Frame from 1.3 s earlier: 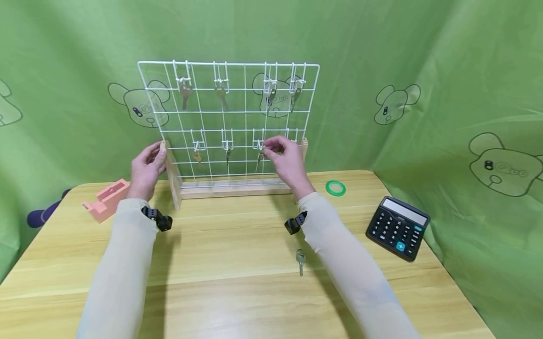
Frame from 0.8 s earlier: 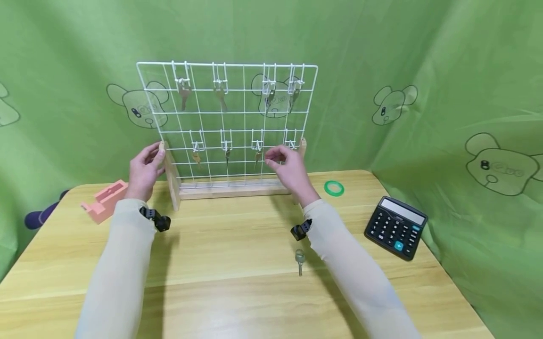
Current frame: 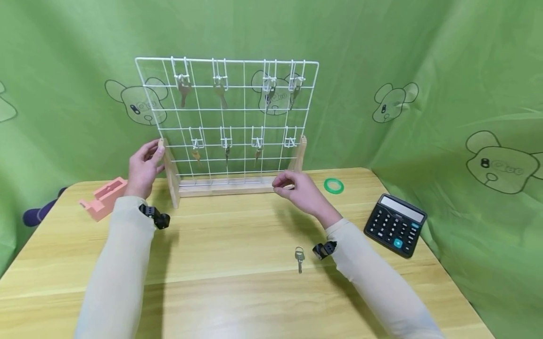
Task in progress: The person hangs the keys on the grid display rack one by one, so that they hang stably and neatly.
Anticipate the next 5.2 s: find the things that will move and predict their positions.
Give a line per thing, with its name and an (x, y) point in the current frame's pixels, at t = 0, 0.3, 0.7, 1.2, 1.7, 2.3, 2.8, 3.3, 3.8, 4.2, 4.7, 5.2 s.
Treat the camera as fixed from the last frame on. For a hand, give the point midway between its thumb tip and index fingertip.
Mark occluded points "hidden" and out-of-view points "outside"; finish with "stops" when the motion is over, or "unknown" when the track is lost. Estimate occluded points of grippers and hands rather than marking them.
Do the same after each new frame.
silver key on ring: (300, 258) (300, 258) (300, 258) (300, 258) (300, 259) (299, 259) (301, 260) (303, 261) (301, 256) (299, 247) (299, 232) (297, 216)
right hand: (287, 187) (291, 199) (303, 219) (311, 240) (312, 246) (311, 245) (313, 246) (314, 245) (312, 241) (312, 235) (313, 220) (311, 207)

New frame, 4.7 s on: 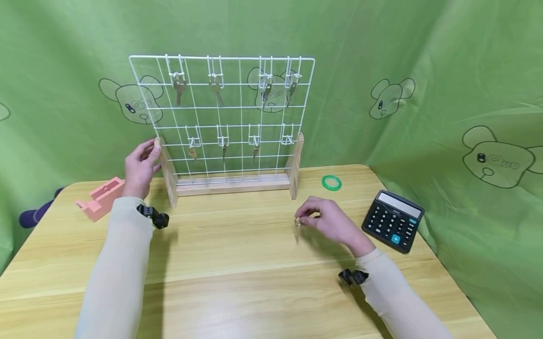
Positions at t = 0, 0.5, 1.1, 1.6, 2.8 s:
silver key on ring: (297, 230) (295, 214) (293, 193) (294, 182) hidden
right hand: (311, 218) (309, 205) (309, 183) (310, 172) unknown

